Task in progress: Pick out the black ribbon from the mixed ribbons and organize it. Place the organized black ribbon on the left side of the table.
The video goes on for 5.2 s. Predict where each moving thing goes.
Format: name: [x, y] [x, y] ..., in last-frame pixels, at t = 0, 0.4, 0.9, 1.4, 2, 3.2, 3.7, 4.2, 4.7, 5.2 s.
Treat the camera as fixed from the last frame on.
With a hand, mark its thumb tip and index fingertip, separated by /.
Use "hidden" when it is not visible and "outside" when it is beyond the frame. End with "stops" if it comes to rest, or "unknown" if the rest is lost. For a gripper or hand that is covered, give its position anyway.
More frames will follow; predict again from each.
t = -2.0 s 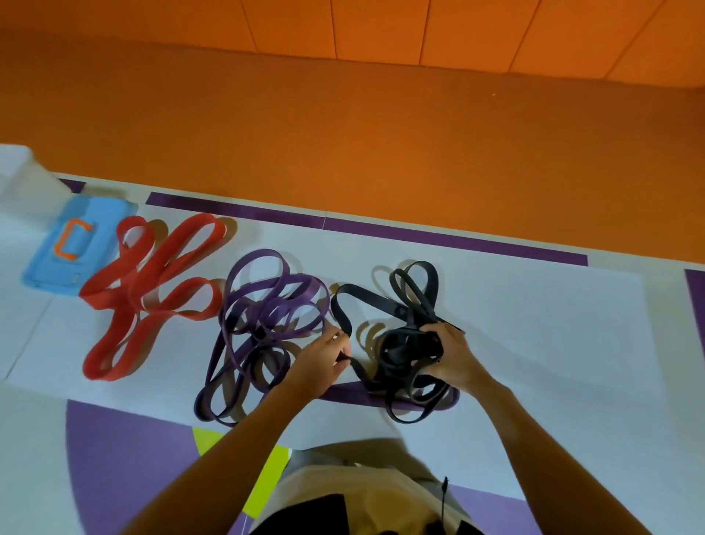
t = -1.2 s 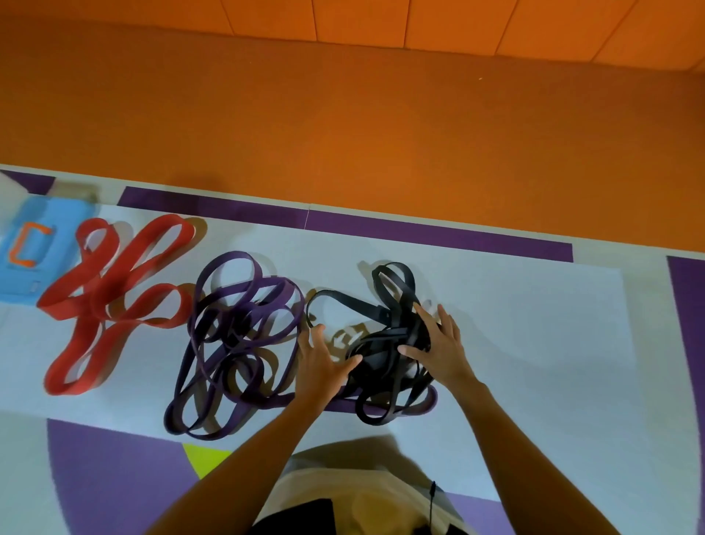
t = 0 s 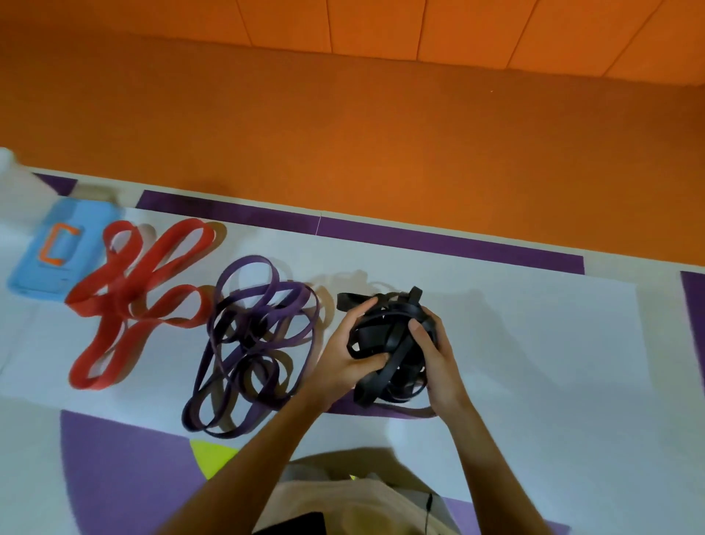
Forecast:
black ribbon bundle: [388, 345] [332, 359] [101, 413] outside outside outside outside outside outside outside
left hand: [384, 355]/[374, 305] [323, 361]/[306, 307] [109, 414]/[66, 361] outside outside outside outside outside outside outside
right hand: [410, 322]/[411, 306] [349, 329]/[351, 305] [93, 380]/[126, 333] outside outside outside outside outside outside outside

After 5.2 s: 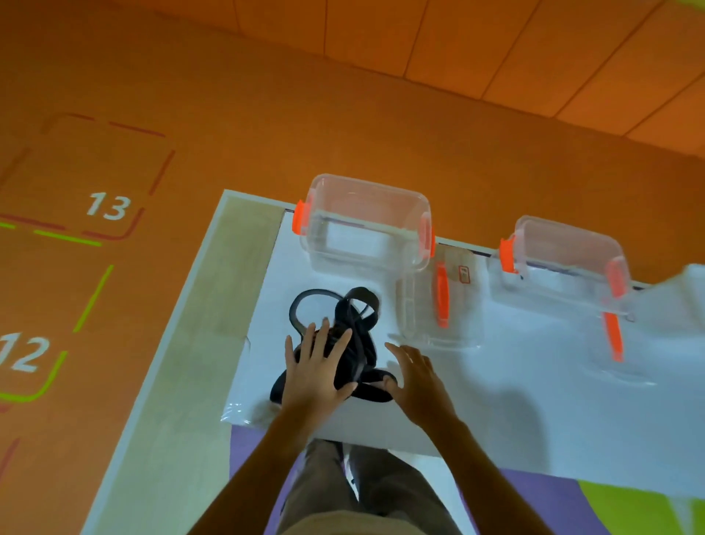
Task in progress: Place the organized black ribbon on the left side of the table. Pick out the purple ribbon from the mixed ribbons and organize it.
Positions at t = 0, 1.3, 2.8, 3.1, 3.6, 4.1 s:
left hand: [357, 381]/[345, 329] outside outside outside outside outside
right hand: [386, 374]/[392, 341] outside outside outside outside outside

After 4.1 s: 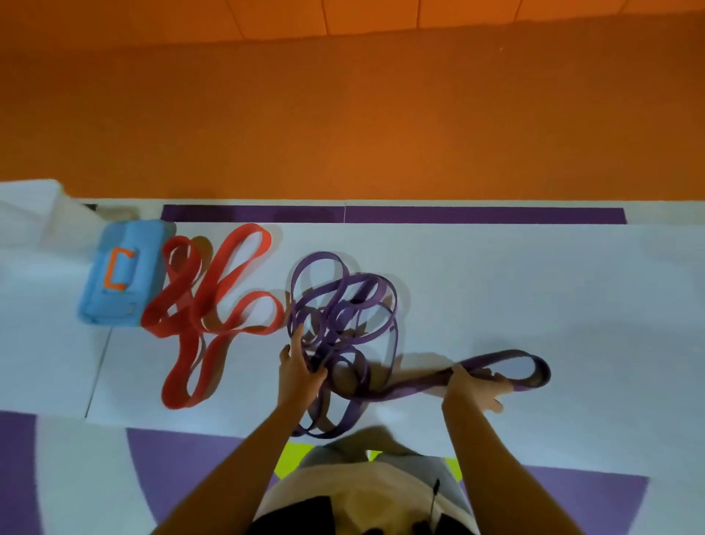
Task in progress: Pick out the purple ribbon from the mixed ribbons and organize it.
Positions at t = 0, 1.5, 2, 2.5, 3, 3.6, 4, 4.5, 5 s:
purple ribbon bundle: [344, 336] [346, 334] [345, 353] [374, 361] [309, 374] [33, 438] outside outside outside
left hand: [325, 371]/[300, 329] [334, 378]/[291, 335] [325, 374]/[294, 339] [347, 394]/[333, 361] [270, 405]/[224, 366] outside outside outside outside
right hand: [454, 371]/[490, 374] [358, 339]/[344, 290] [367, 362]/[365, 347] [395, 360]/[395, 359] [277, 365]/[269, 364] outside outside outside outside

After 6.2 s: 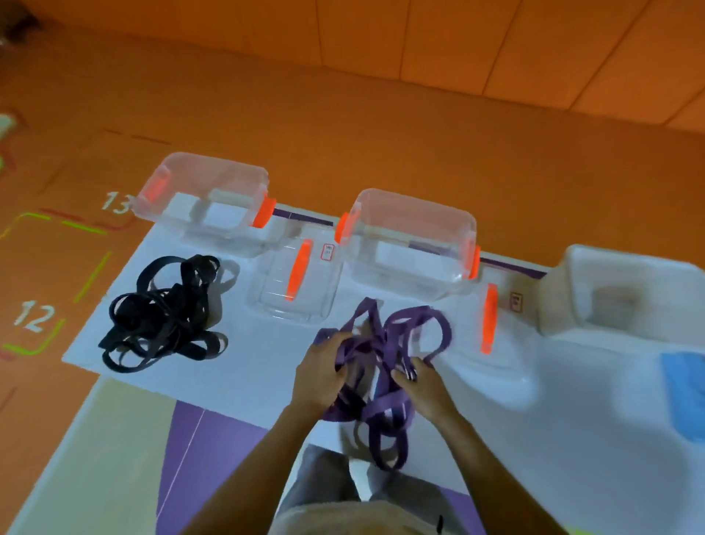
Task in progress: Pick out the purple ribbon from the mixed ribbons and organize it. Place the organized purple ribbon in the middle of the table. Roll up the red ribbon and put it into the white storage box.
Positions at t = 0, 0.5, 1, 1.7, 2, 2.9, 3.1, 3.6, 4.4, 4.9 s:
purple ribbon bundle: [380, 370] [371, 372] [370, 370] [368, 372] [370, 374] [384, 389] [360, 363] stops
left hand: [349, 361]/[352, 332] [323, 366]/[329, 321] [314, 365]/[309, 324] [295, 386]/[281, 347] [315, 366]/[279, 341] [395, 375]/[408, 344] [482, 409]/[474, 383] outside outside outside
right hand: [393, 372]/[397, 369] [393, 384]/[411, 358] [373, 398]/[399, 367] [379, 421]/[395, 391] [380, 423]/[395, 390] [437, 410]/[453, 386] [512, 447]/[528, 424] outside outside outside

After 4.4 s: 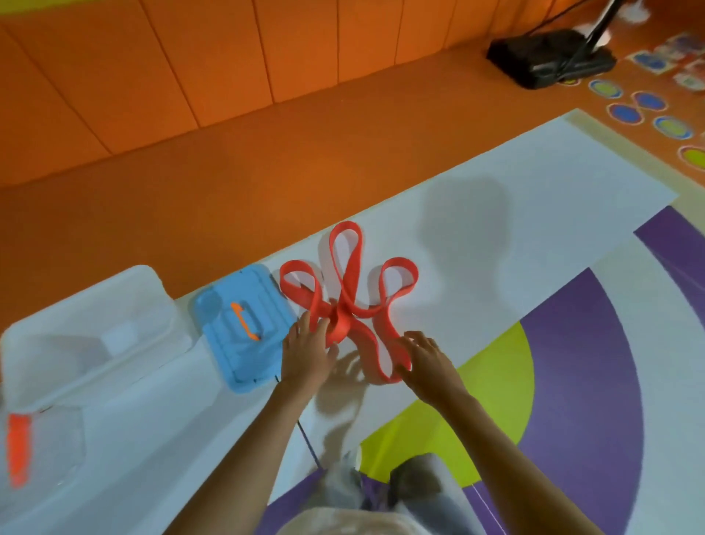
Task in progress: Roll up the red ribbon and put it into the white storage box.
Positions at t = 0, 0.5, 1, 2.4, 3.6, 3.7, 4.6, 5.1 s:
red ribbon: [348, 309] [354, 304] [355, 311] [366, 325] [327, 378] [308, 402] [153, 504] [161, 482]
left hand: [334, 342]/[328, 318] [359, 279]/[333, 270] [356, 296]/[335, 289] [371, 320]/[330, 327] [346, 389]/[267, 390] [327, 424]/[249, 415] outside/[51, 533] [95, 528]/[97, 504]
right hand: [399, 364]/[395, 335] [417, 300]/[386, 279] [416, 285]/[396, 281] [381, 286]/[374, 287] [351, 361]/[340, 347] [332, 383]/[317, 370] [144, 496]/[147, 476] [180, 470]/[169, 449]

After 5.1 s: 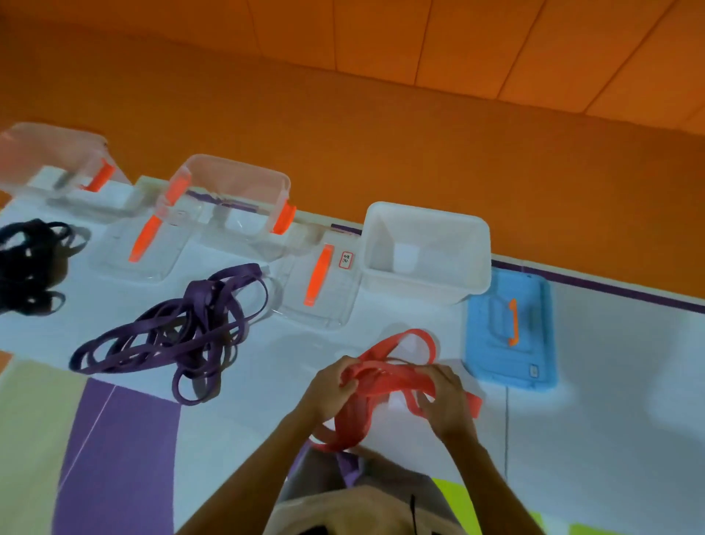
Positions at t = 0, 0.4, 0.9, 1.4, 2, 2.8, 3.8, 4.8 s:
red ribbon: [381, 383] [389, 389] [392, 384] [438, 383] [427, 375] [424, 364] [440, 347] [435, 363]
left hand: [355, 381]/[360, 366] [362, 377]/[364, 363] [366, 370]/[373, 348] [468, 386]/[462, 344] [448, 374]/[442, 333] [452, 350]/[436, 323] [455, 325]/[452, 293] [455, 343]/[464, 327]
right hand: [418, 399]/[418, 376] [448, 424]/[466, 402] [460, 383]/[475, 378] [452, 339]/[460, 356] [461, 346]/[453, 341] [461, 334]/[441, 331] [484, 316]/[442, 319] [451, 353]/[461, 322]

